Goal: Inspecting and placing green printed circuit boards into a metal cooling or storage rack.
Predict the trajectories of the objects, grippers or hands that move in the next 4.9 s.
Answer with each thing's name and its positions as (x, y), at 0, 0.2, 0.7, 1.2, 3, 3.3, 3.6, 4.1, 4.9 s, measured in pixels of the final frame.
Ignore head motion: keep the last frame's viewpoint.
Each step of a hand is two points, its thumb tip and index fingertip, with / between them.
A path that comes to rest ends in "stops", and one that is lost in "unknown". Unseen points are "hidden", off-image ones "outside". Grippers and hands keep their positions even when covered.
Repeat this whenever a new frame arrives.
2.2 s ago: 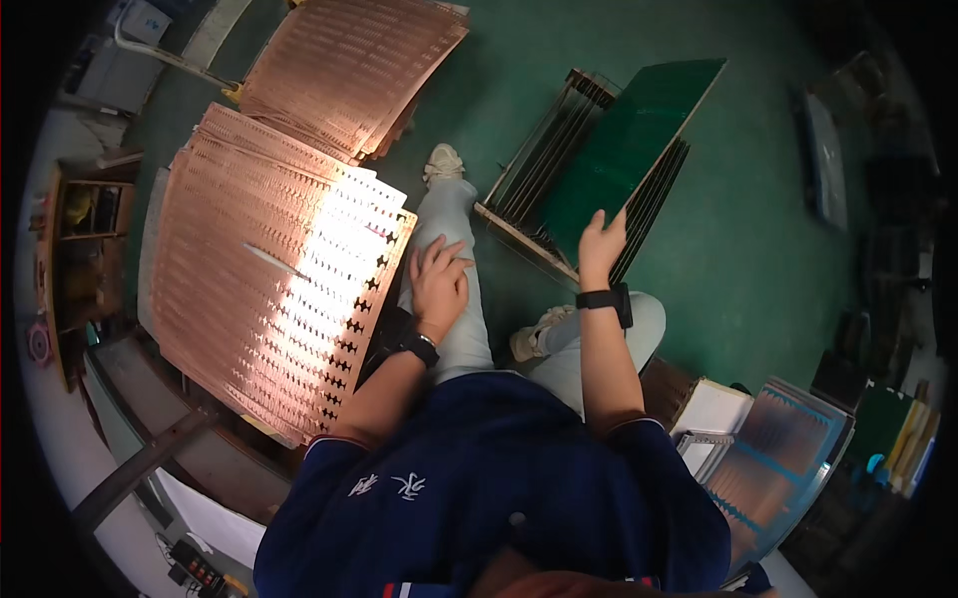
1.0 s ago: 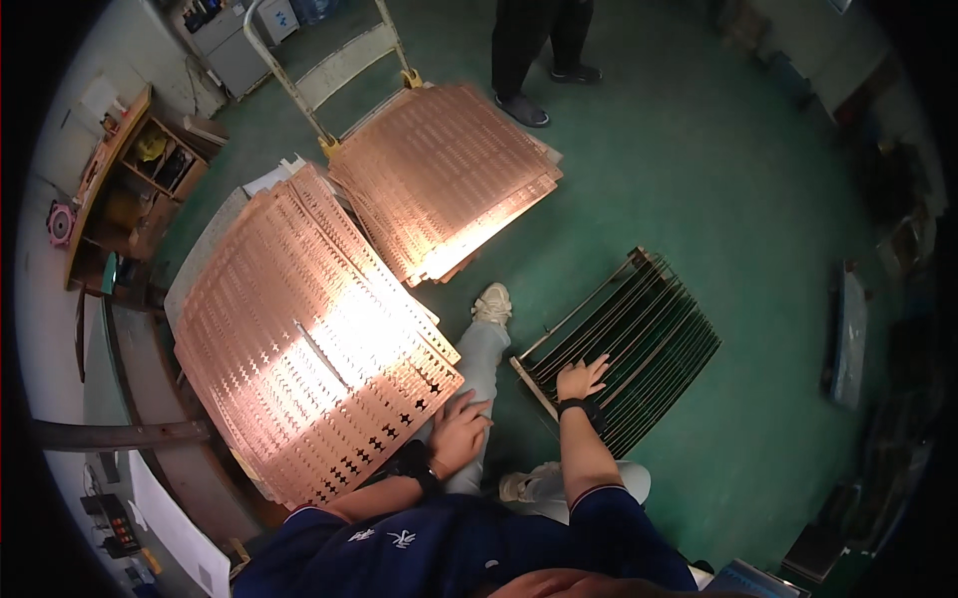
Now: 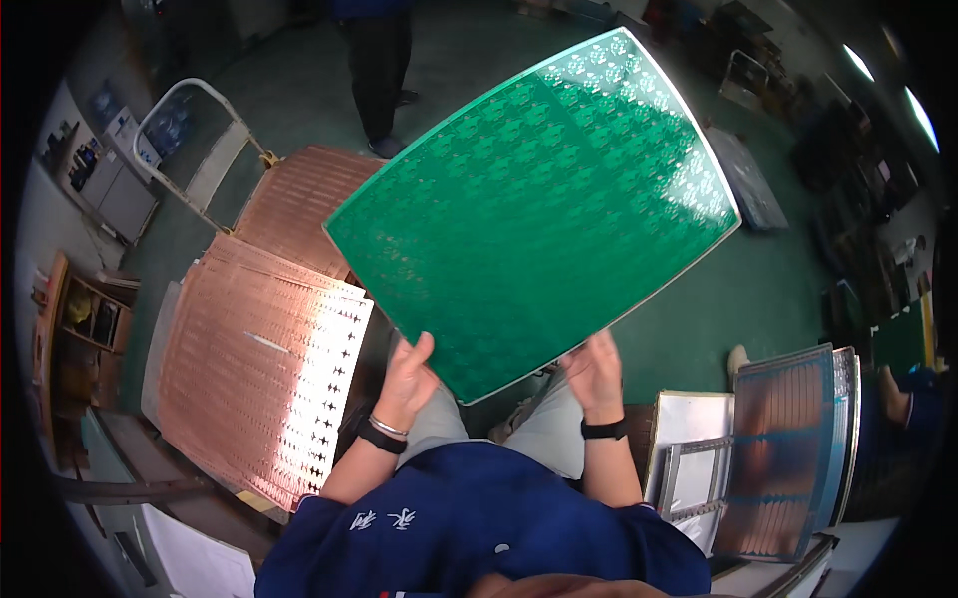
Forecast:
green printed circuit board: (536, 214) (519, 252) (526, 264) (537, 298) (574, 274) (612, 241) (550, 233) (530, 248) (510, 252)
left hand: (426, 333)/(432, 309) (380, 340)/(386, 317) (371, 343)/(379, 321) (359, 330)/(368, 320) (466, 351)/(473, 337) (433, 387)/(440, 381) (430, 390)/(436, 385) (417, 386)/(424, 381) (413, 387)/(419, 379)
right hand: (597, 338)/(588, 310) (698, 321)/(698, 293) (713, 339)/(715, 312) (714, 333)/(712, 315) (614, 349)/(617, 329) (616, 303)/(622, 286) (545, 280)/(561, 263) (541, 272)/(553, 252) (507, 267)/(519, 247)

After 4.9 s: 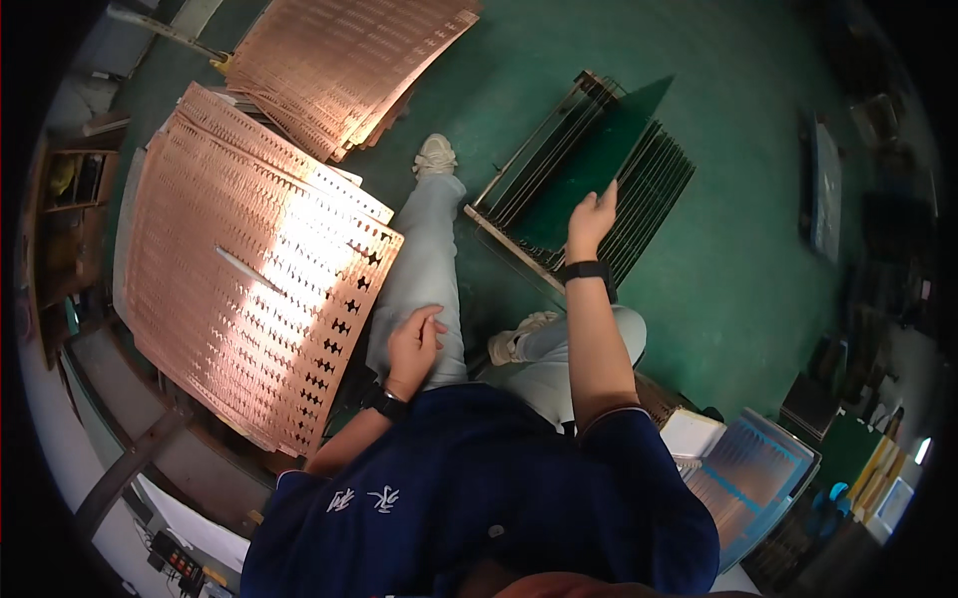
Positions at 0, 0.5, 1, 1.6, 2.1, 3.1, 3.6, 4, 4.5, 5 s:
green printed circuit board: hidden (573, 155) (587, 160) (700, 189) (622, 277) (610, 366) (625, 353) (637, 344) (710, 250) (618, 171)
left hand: (430, 320)/(439, 310) (432, 325)/(439, 315) (439, 321)/(447, 311) (522, 377)/(543, 342) (375, 334)/(382, 297) (366, 331)/(375, 296) (363, 327)/(376, 286) (419, 326)/(433, 275) (490, 324)/(501, 317) (449, 293)/(461, 287)
right hand: (589, 192)/(612, 174) (527, 199)/(544, 187) (578, 203)/(582, 212) (636, 387)/(641, 356) (760, 433)/(776, 403) (772, 414)/(773, 384) (760, 406)/(773, 383) (752, 418)/(748, 383) (716, 379)/(728, 349) (600, 218)/(624, 204)

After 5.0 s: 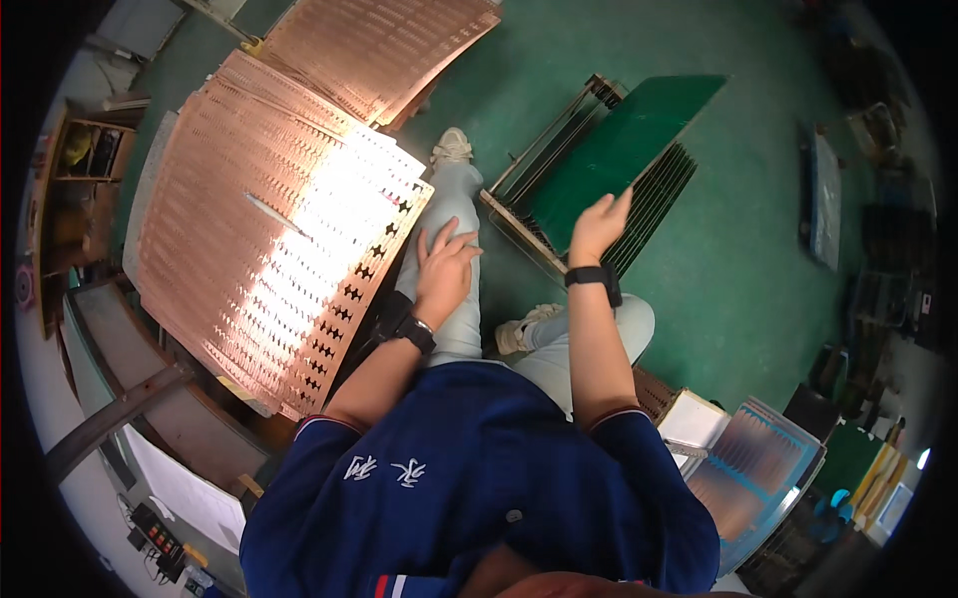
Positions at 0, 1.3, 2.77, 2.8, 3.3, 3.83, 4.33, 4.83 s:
green printed circuit board: hidden (588, 151) (635, 239) (636, 243) (642, 263) (655, 297) (635, 291) (620, 279)
left hand: (466, 261)/(478, 256) (469, 257)/(479, 256) (363, 234)/(389, 205) (363, 234)/(389, 206) (344, 229)/(364, 204) (343, 227)/(364, 202) (328, 223)/(355, 198) (363, 254)/(384, 228)
right hand: (610, 196)/(631, 184) (547, 178)/(552, 175) (785, 376)/(800, 348) (783, 379)/(798, 350) (775, 397)/(790, 370) (781, 414)/(793, 378) (769, 401)/(774, 367) (754, 382)/(760, 361)

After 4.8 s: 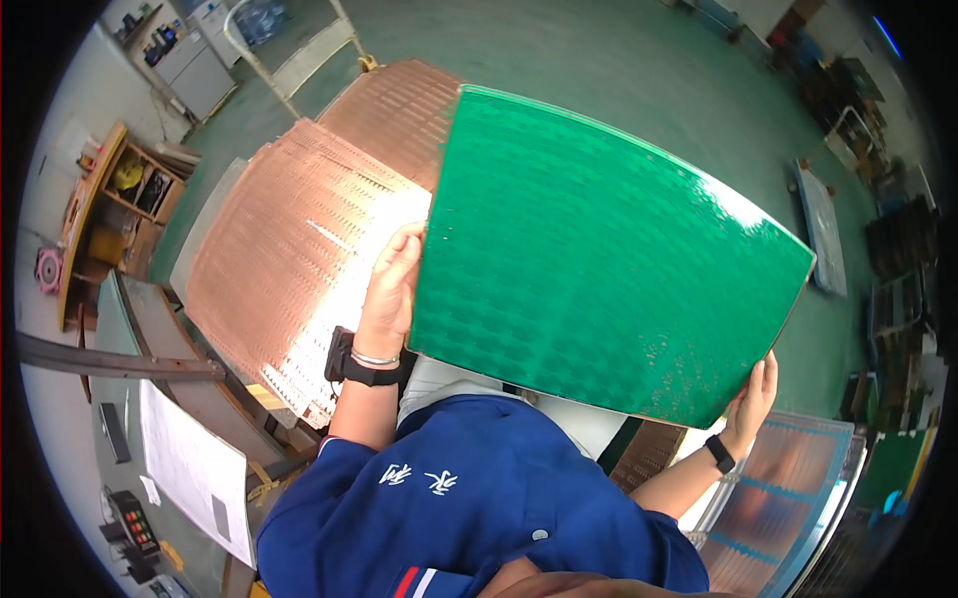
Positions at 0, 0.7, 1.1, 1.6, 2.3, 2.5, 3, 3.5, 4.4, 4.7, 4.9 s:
green printed circuit board: (599, 262) (612, 239) (617, 306) (635, 301) (640, 304) (639, 305) (629, 244) (665, 232) (671, 233) (706, 244) (692, 238)
left hand: (411, 237)/(426, 223) (435, 259)/(439, 243) (452, 262)/(460, 238) (449, 264)/(456, 241) (448, 261)/(456, 246) (449, 260)/(455, 243) (501, 258)/(495, 252) (549, 351)/(581, 335) (594, 522)/(632, 553) (591, 437)/(618, 458) (521, 339)/(535, 330)
right hand: (759, 363)/(761, 345) (767, 365)/(775, 348) (785, 359)/(765, 320) (790, 379)/(786, 334) (787, 353)/(778, 326) (781, 346)/(778, 315) (676, 357)/(657, 317) (642, 340)/(646, 312) (644, 341)/(653, 310) (710, 322)/(709, 311) (701, 286)/(694, 304)

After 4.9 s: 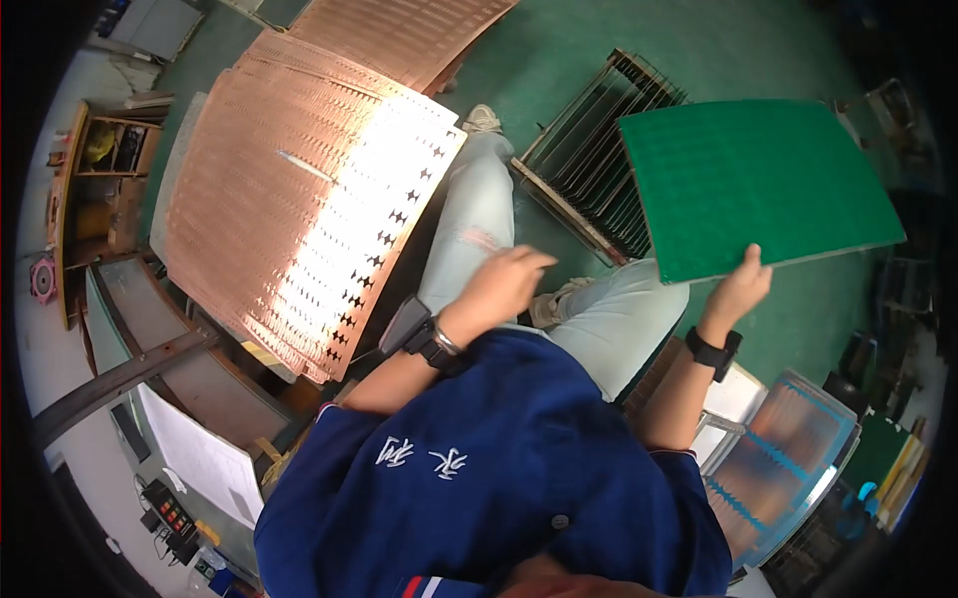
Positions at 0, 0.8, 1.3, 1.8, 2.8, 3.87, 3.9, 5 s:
green printed circuit board: (751, 182) (620, 114) hidden hidden hidden hidden hidden hidden
green printed circuit board: hidden hidden (599, 124) (661, 108) (655, 159) (643, 171) (642, 170) (657, 301)
left hand: (544, 277)/(560, 266) (491, 251)/(503, 239) (495, 261)/(503, 247) (502, 250)/(512, 240) (421, 192)/(442, 150) (404, 182)/(437, 148) (398, 181)/(427, 149) (383, 200)/(378, 174)
right hand: (754, 243)/(741, 259) (620, 132)/(626, 135) (562, 154)/(570, 161) (710, 154)/(704, 162) (821, 327)/(829, 300) (819, 336)/(824, 306) (818, 336)/(823, 307) (817, 338)/(825, 323)

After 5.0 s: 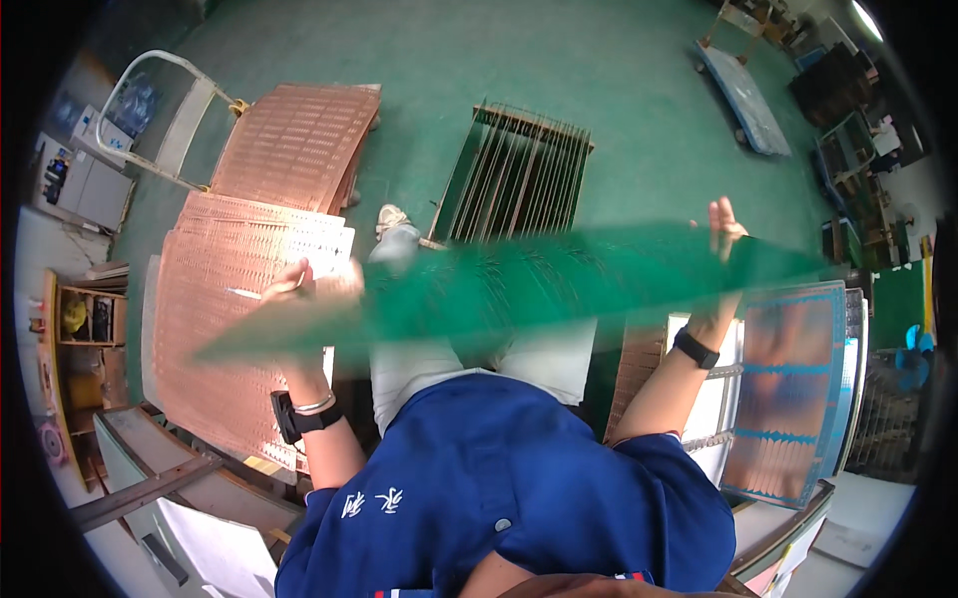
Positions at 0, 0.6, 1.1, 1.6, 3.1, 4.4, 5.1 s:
green printed circuit board: (516, 284) (526, 253) (533, 255) (543, 157) hidden hidden hidden
green printed circuit board: hidden hidden hidden hidden (470, 178) (438, 187) (511, 288)
left hand: (296, 296)/(287, 278) (308, 288)/(310, 262) (329, 281)/(338, 252) (447, 278)/(456, 263) (417, 326)/(426, 320) (297, 308)/(300, 282) (314, 283)/(306, 265)
right hand: (726, 235)/(726, 218) (738, 221)/(703, 191) (712, 216)/(694, 192) (598, 232)/(592, 218) (458, 208)/(464, 212) (691, 203)/(679, 175) (717, 213)/(719, 199)

